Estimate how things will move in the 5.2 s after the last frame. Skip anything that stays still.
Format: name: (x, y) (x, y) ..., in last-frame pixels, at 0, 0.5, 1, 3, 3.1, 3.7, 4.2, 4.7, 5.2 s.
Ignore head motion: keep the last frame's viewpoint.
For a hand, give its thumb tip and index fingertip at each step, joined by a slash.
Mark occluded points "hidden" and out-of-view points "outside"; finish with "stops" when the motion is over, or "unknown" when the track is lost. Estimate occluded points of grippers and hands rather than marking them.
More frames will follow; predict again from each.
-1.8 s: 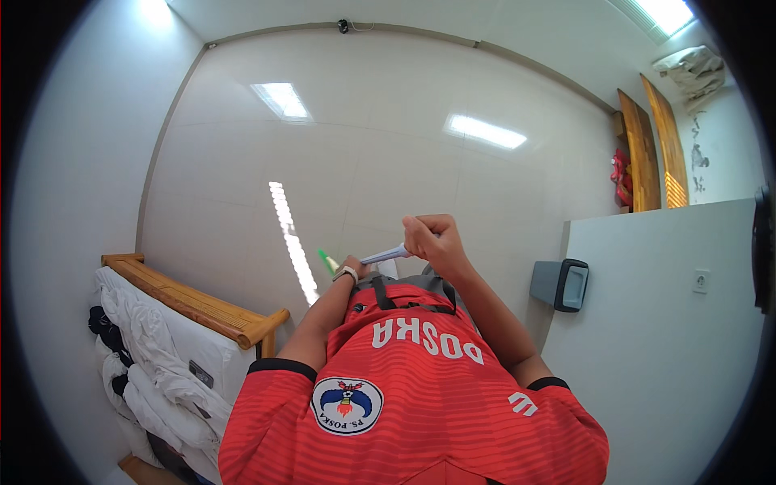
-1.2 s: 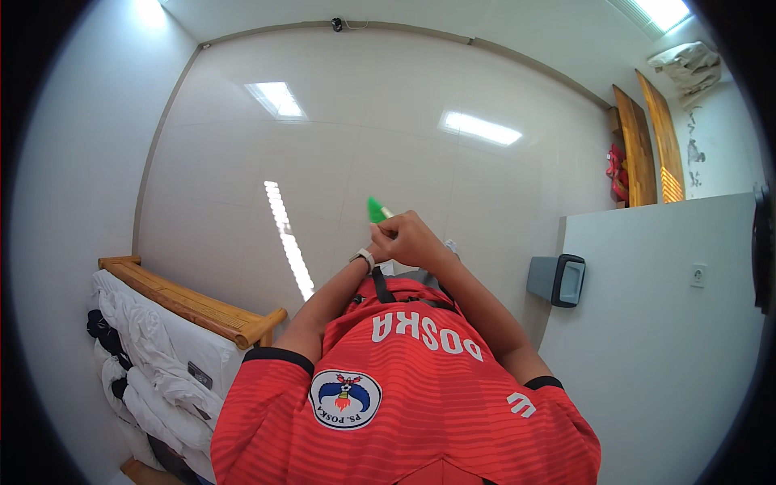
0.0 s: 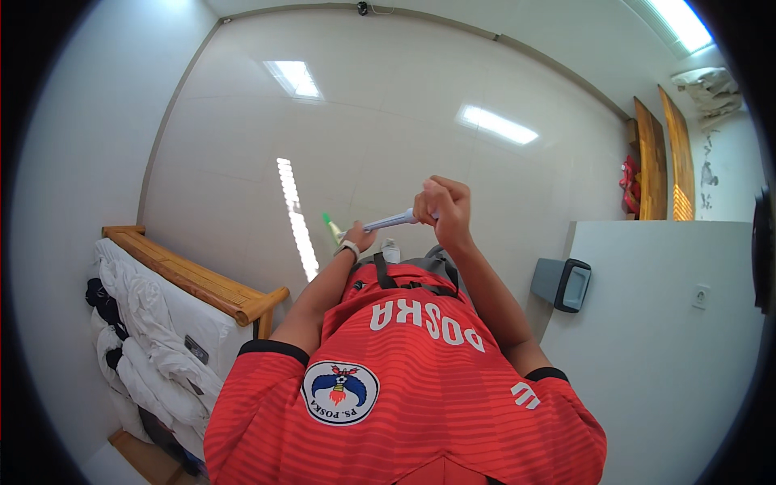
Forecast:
broom with green bristles and pale blue handle: (366, 227) (365, 232) (396, 218) (479, 224) (501, 219) (497, 291) (401, 286) (421, 244) (517, 178)
left hand: (377, 228)/(359, 225) (386, 236)/(377, 240) (413, 233)/(415, 233) (479, 260)/(480, 246) (495, 248)/(498, 233) (495, 294)/(493, 285) (426, 286)/(417, 275) (442, 254)/(438, 237) (457, 251)/(447, 229)
right hand: (429, 183)/(439, 212) (397, 208)/(408, 227) (400, 219)/(413, 231) (501, 290)/(500, 312) (518, 294)/(518, 315) (584, 301)/(578, 322) (488, 269)/(488, 290) (453, 239)/(464, 256) (482, 195)/(491, 209)

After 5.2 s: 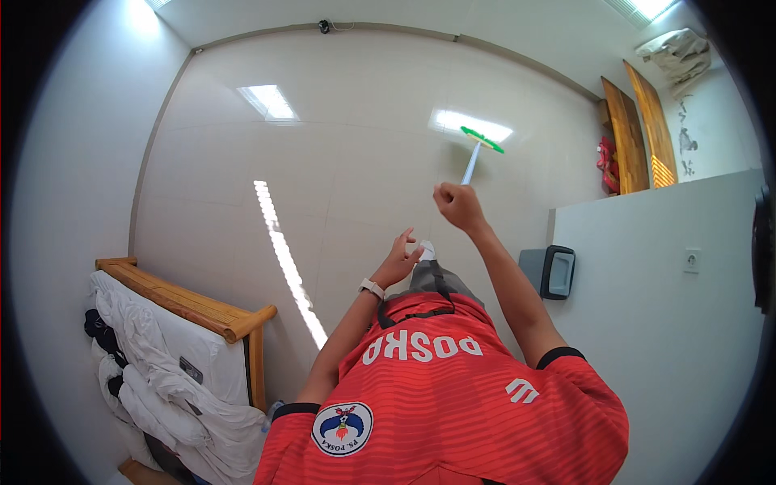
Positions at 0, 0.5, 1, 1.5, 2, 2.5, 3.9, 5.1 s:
broom with green bristles and pale blue handle: (470, 167) (445, 257) (433, 261) (495, 270) (478, 348) (507, 318) (557, 253) (548, 260)
left hand: (422, 248)/(412, 228) (449, 286)/(436, 251) (444, 275)/(443, 258) (490, 278)/(493, 262) (476, 354)/(472, 347) (505, 320)/(496, 302) (542, 275)/(535, 263) (530, 270)/(532, 254)
right hand: (437, 188)/(448, 201) (518, 208)/(518, 247) (431, 273)/(445, 291) (457, 316)/(475, 339) (475, 319)/(483, 337) (522, 364)/(516, 375) (568, 313)/(563, 325) (577, 273)/(570, 279)

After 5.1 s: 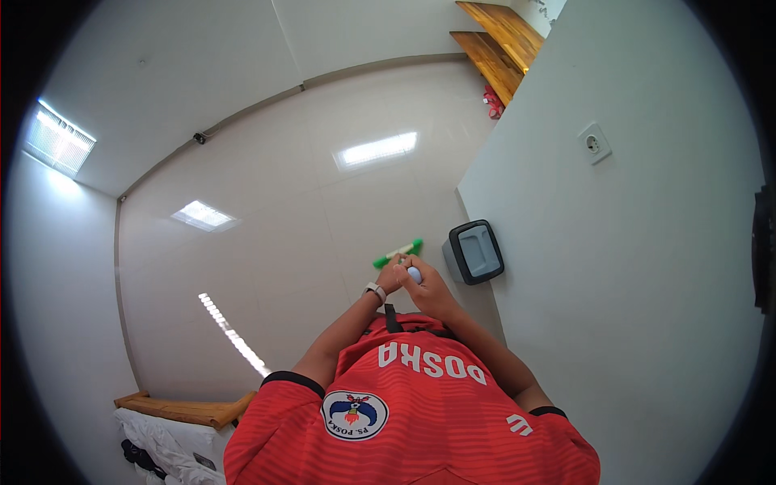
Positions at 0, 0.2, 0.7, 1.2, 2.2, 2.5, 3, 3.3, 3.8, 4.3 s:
broom with green bristles and pale blue handle: (405, 261) (407, 234) (366, 242) (324, 288) (392, 134) (326, 137) (266, 236) (307, 198) (382, 127) (298, 144)
left hand: (415, 275)/(414, 257) (414, 255)/(410, 238) (390, 251)/(386, 239) (341, 296)/(338, 294) (385, 224)/(379, 219) (366, 210)/(351, 203) (294, 242)/(281, 244) (328, 216)/(318, 212) (357, 191)/(356, 187) (327, 161)/(313, 160)
right hand: (399, 268)/(404, 276) (410, 258)/(412, 263) (371, 229)/(385, 222) (310, 267)/(327, 273) (362, 169)/(369, 169) (331, 123)/(340, 135) (276, 193)/(287, 202) (282, 211)/(287, 208) (342, 157)/(348, 157) (306, 104)/(318, 107)

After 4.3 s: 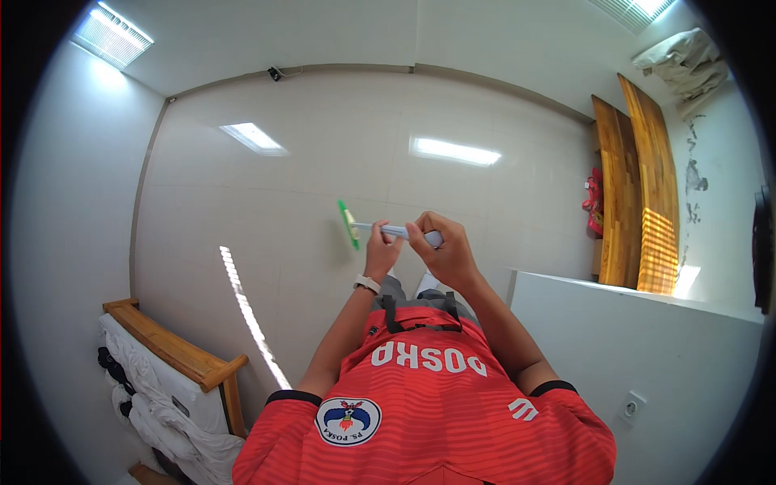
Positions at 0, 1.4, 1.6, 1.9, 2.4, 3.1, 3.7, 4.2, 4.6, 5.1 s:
broom with green bristles and pale blue handle: (378, 228) (354, 197) (341, 199) (395, 179) (473, 164) (385, 107) (368, 90) (406, 69) (434, 64) (457, 66)
left hand: (404, 235)/(386, 221) (379, 203)/(367, 203) (372, 206)/(353, 203) (413, 198)/(398, 181) (439, 202)/(432, 195) (396, 134)/(392, 122) (385, 116)/(379, 102) (422, 95)/(421, 86) (441, 91)/(440, 84) (445, 103)/(440, 90)
right hand: (413, 225)/(429, 238) (332, 214)/(347, 217) (361, 193)/(376, 200) (393, 167)/(405, 175) (423, 174)/(429, 174) (368, 81)/(381, 84) (373, 79)/(381, 88) (414, 60)/(420, 67) (427, 56)/(432, 56) (400, 57)/(409, 56)

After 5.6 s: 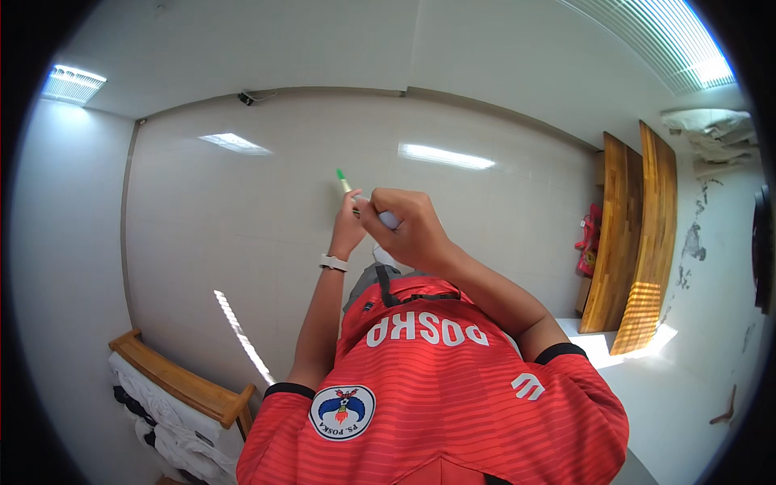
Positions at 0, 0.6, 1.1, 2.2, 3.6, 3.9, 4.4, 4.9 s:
broom with green bristles and pale blue handle: (360, 202) (375, 214) (475, 179) (307, 218) (261, 204) (278, 213) (339, 186) (289, 183)
left hand: (374, 207)/(362, 191) (390, 232)/(384, 220) (435, 226)/(433, 217) (335, 217)/(323, 219) (297, 204)/(283, 199) (311, 220)/(304, 214) (338, 231)/(342, 216) (340, 221)/(338, 200)
right hand: (362, 205)/(386, 218) (375, 235)/(387, 238) (419, 179)/(429, 186) (316, 212)/(336, 223) (280, 196)/(286, 203) (260, 219)/(271, 219) (298, 209)/(304, 208) (265, 187)/(284, 195)

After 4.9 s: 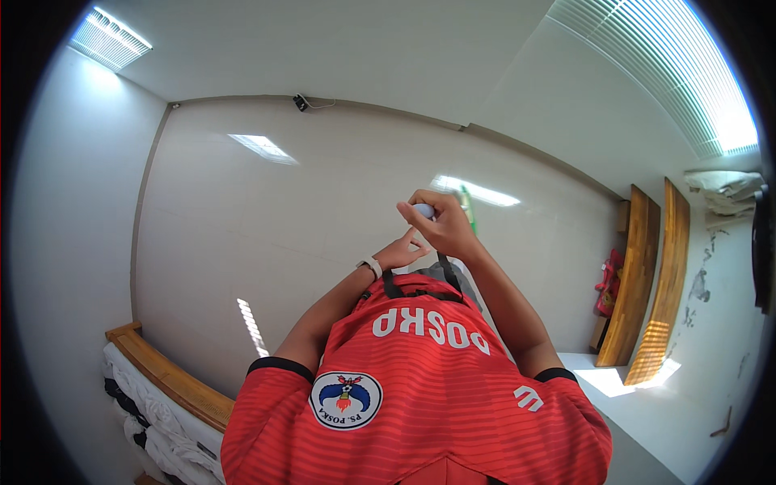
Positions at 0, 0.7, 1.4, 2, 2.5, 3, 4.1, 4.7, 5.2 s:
broom with green bristles and pale blue handle: (429, 211) (361, 233) (433, 227) (465, 222) (366, 245) (412, 230) (384, 247) (410, 257) (497, 253)
left hand: (429, 251)/(423, 229) (378, 234)/(359, 235) (410, 259)/(416, 243) (416, 251)/(414, 237) (374, 246)/(357, 238) (409, 245)/(412, 238) (375, 245)/(374, 242) (416, 264)/(408, 260) (463, 299)/(463, 286)
right hand: (402, 209)/(417, 221) (402, 225)/(407, 240) (389, 245)/(394, 244) (396, 219)/(410, 227) (411, 231)/(421, 251) (409, 237)/(416, 246) (392, 270)/(412, 282) (430, 272)/(447, 281) (466, 277)/(470, 282)

